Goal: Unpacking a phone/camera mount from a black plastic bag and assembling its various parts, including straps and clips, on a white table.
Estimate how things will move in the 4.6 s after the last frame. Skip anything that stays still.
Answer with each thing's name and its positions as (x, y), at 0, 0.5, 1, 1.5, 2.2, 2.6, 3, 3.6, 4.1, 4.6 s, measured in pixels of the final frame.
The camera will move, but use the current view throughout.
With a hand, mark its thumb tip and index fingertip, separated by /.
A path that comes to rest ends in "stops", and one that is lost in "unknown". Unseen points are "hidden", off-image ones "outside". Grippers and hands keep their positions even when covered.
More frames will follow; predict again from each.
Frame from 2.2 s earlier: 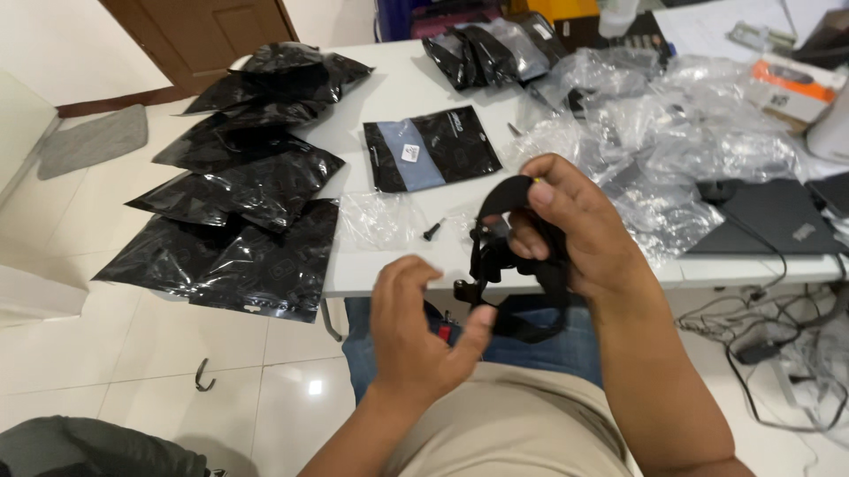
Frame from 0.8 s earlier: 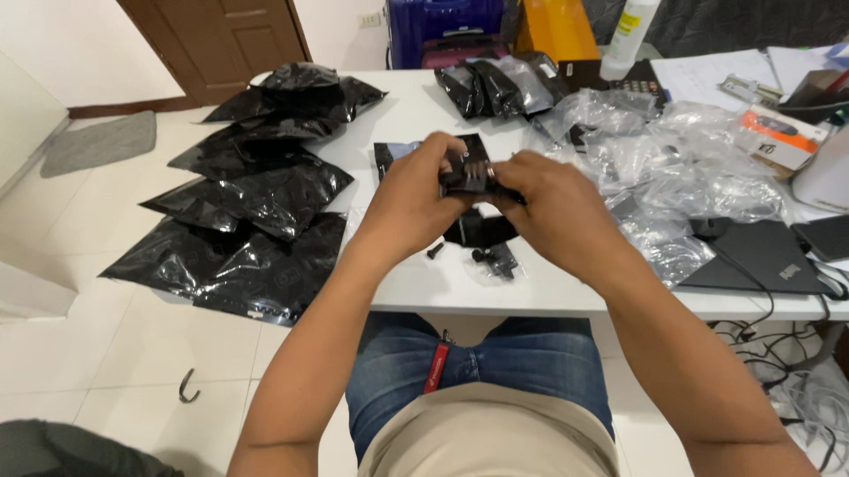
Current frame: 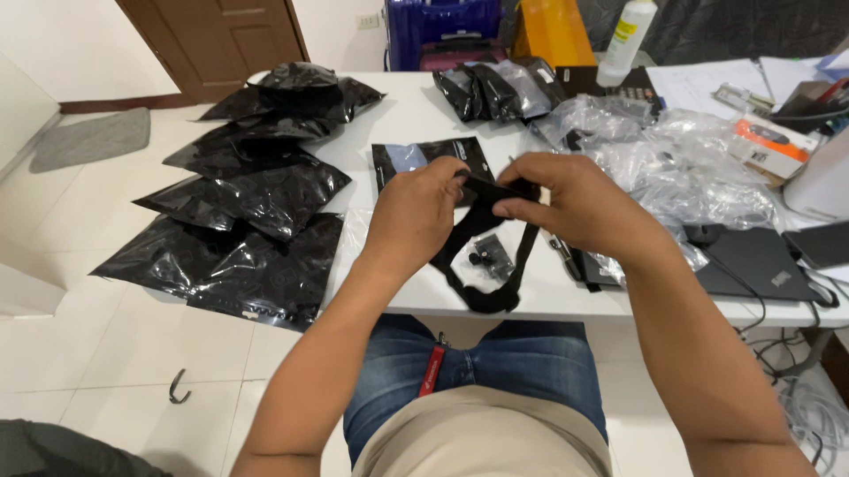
black head strap mount: (486, 232) (513, 205) (493, 176) (467, 193) (504, 177) (475, 194) (484, 187) (513, 223) (507, 270) (533, 223)
left hand: (459, 180)/(467, 177) (454, 217)/(456, 185) (433, 245)/(441, 250) (487, 174)/(458, 90) (479, 140)/(500, 108) (510, 132)/(486, 97) (479, 151)/(496, 81) (495, 165)/(533, 106) (555, 189)/(582, 169) (504, 238)/(499, 150)
right hand: (504, 211)/(495, 189) (528, 167)/(525, 146) (496, 137)/(491, 115) (490, 157)/(473, 75) (528, 138)/(508, 116) (518, 123)/(506, 117) (520, 148)/(522, 96) (655, 263)/(659, 199) (491, 202)/(483, 170) (527, 180)/(503, 165)

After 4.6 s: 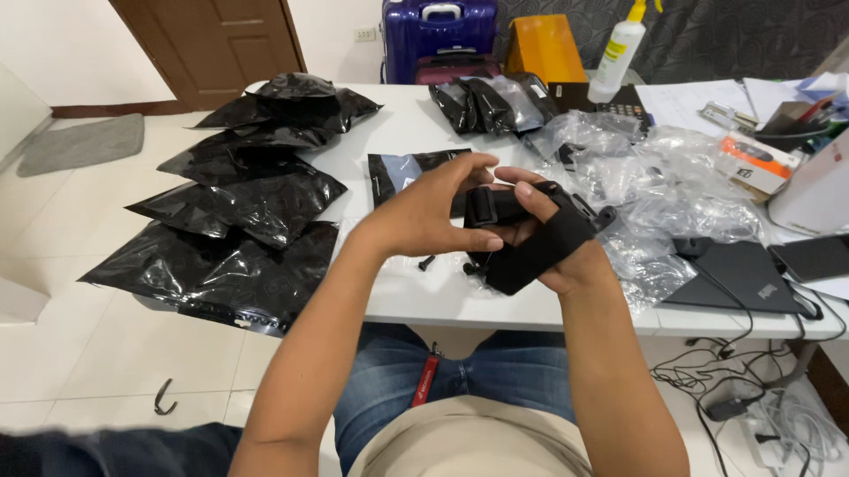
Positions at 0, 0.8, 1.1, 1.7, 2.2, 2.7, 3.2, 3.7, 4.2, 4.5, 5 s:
black head strap mount: (528, 232) (501, 235) (529, 253) (492, 279) (461, 267) (445, 249) (457, 254) (449, 241) (462, 233) stops
left hand: (500, 246)/(495, 160) (471, 225)/(482, 163) (479, 326)/(477, 264) (483, 273)/(483, 264) (437, 260)/(446, 266) (434, 249)/(430, 257) (460, 253)/(463, 250) (406, 214)/(443, 197) (398, 218)/(437, 200) (451, 240)/(443, 203) (474, 253)/(461, 190)
right hand: (522, 190)/(499, 175) (586, 219)/(518, 214) (576, 210)/(566, 185) (495, 242)/(471, 222) (472, 244)/(461, 227) (524, 259)/(540, 261) (478, 264)/(467, 211) (492, 239)/(479, 219) (528, 218)/(521, 202) (517, 220)/(510, 208) (489, 236)/(479, 203)

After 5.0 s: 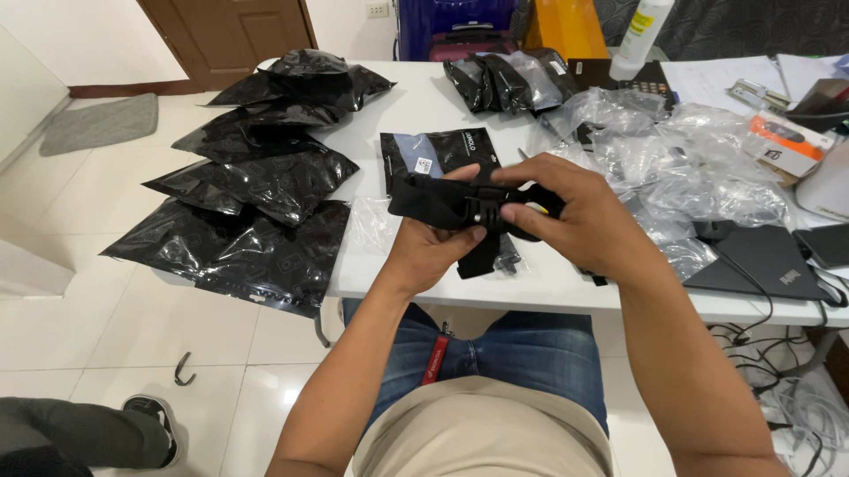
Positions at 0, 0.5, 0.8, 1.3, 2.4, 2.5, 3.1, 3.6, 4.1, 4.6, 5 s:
black head strap mount: (475, 212) (497, 208) (478, 225) (483, 217) (507, 241) (506, 241) (504, 221) (486, 206) (488, 184) (498, 173) (503, 172)
left hand: (487, 233)/(475, 168) (378, 182)/(387, 184) (476, 189)/(472, 168) (472, 219)/(500, 173) (488, 236)/(516, 230) (490, 233)/(525, 230) (476, 216)/(490, 207) (455, 200)/(467, 195) (465, 189)/(480, 175) (429, 171)/(453, 148) (470, 130)/(496, 99)
right hand: (504, 214)/(495, 181) (527, 194)/(517, 172) (496, 211)/(484, 193) (505, 219)/(519, 198) (568, 243)/(568, 243) (556, 247)/(553, 232) (541, 236)/(536, 204) (560, 217)/(562, 217) (578, 180)/(575, 160) (602, 169)/(606, 157) (594, 198)/(597, 186)

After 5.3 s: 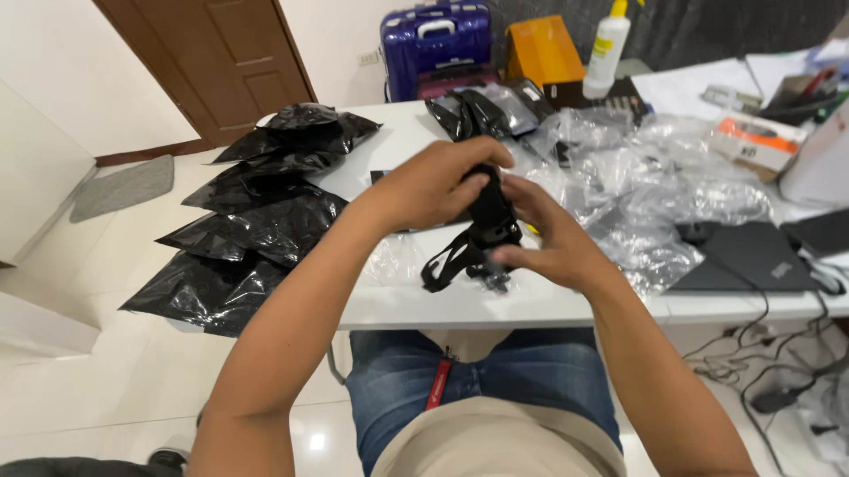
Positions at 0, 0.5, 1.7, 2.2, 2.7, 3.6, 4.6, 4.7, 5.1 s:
black head strap mount: (480, 232) (488, 206) (479, 238) (467, 223) (467, 196) (459, 298) (471, 285) (475, 280) (456, 318)
left hand: (482, 178)/(511, 165) (449, 180)/(454, 158) (451, 235)/(441, 235) (441, 230)/(443, 210) (393, 191)/(394, 175) (398, 314)/(407, 308) (451, 310)/(431, 317) (461, 329)/(461, 348) (456, 288)/(450, 266)
right hand: (494, 262)/(504, 177) (493, 217)/(484, 185) (483, 241)/(469, 216) (514, 231)/(507, 204) (541, 194)/(542, 189) (529, 302)/(509, 294) (474, 263)/(475, 257) (472, 254)/(467, 245) (489, 390)/(492, 382)

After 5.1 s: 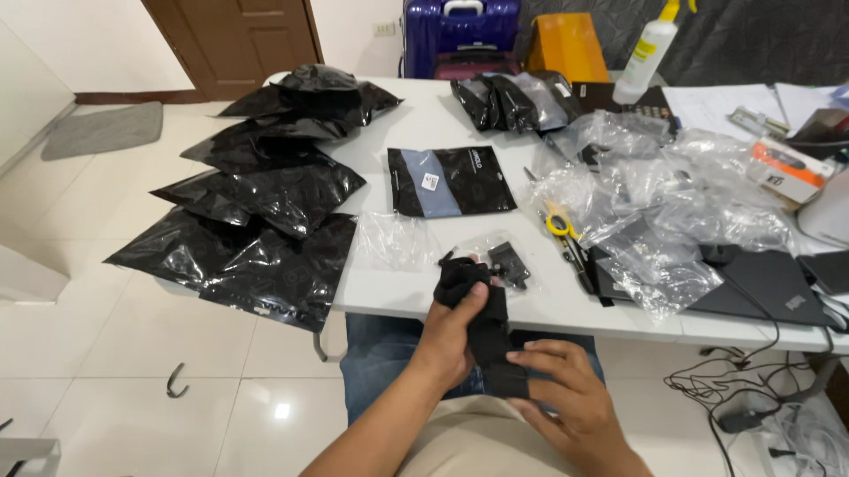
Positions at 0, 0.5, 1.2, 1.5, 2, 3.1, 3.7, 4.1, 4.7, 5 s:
black head strap mount: (480, 318) (515, 342) (501, 322) (476, 349) (463, 355) (469, 349) (461, 339) stops
small black mount adapter: (489, 270) (489, 270) (489, 270) (489, 270) (490, 265) (502, 328) (496, 333) (500, 342) (505, 336) (506, 333)
left hand: (482, 286)/(475, 261) (500, 349)/(493, 278) (435, 289)/(447, 275) (489, 354)/(482, 317) (477, 357)/(477, 321) (483, 326)/(496, 319) (490, 349)/(486, 319) (505, 361)/(487, 322) (498, 348)/(491, 327) (499, 345)/(490, 330)
right hand: (511, 398)/(515, 390) (510, 355)/(517, 306) (556, 327)/(548, 313) (520, 357)/(514, 345) (499, 270)/(495, 258) (511, 321)/(491, 320) (507, 340)/(489, 318) (511, 348)/(500, 327) (511, 342)/(499, 325) (509, 334)/(498, 321)

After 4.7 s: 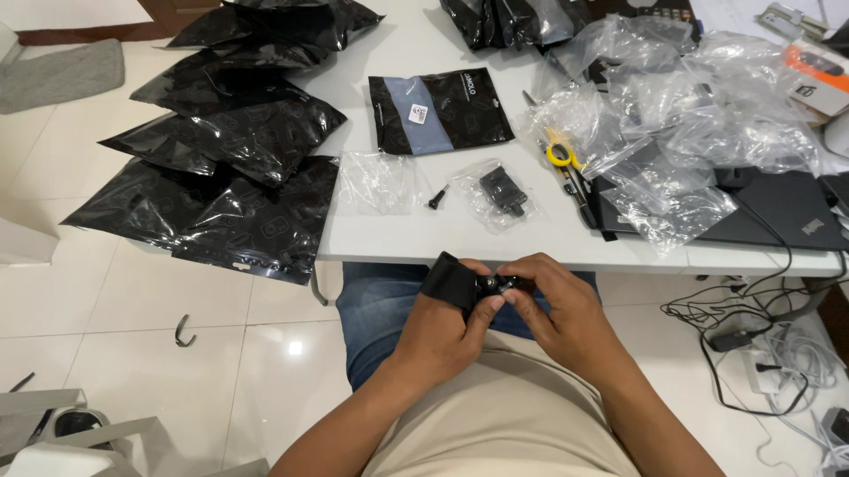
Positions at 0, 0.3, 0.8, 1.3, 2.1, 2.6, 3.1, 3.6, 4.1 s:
black head strap mount: (459, 285) (459, 283) (475, 305) (460, 315) (441, 312) (429, 325) (454, 338) stops
small black mount adapter: (504, 284) (505, 280) (506, 276) (478, 266) (438, 251) (430, 256) (460, 275) (465, 274) (472, 280)
black thumb screw: (436, 199) (436, 199) (436, 199) (436, 199) (469, 242) (504, 289) (489, 307) (502, 303) (498, 305)
left hand: (497, 297)/(489, 274) (498, 292)/(488, 276) (458, 238)/(461, 257) (475, 266)/(500, 243) (426, 255)/(456, 256) (417, 270)/(449, 269) (457, 291)/(479, 288) (466, 291)/(482, 285) (475, 298)/(487, 286)
right hand: (510, 289)/(497, 272) (508, 281)/(496, 267) (510, 256)/(496, 257) (489, 258)/(469, 258) (441, 210)/(431, 211) (528, 308)/(532, 293) (506, 328)/(509, 316) (521, 330)/(531, 322) (502, 325)/(517, 316)

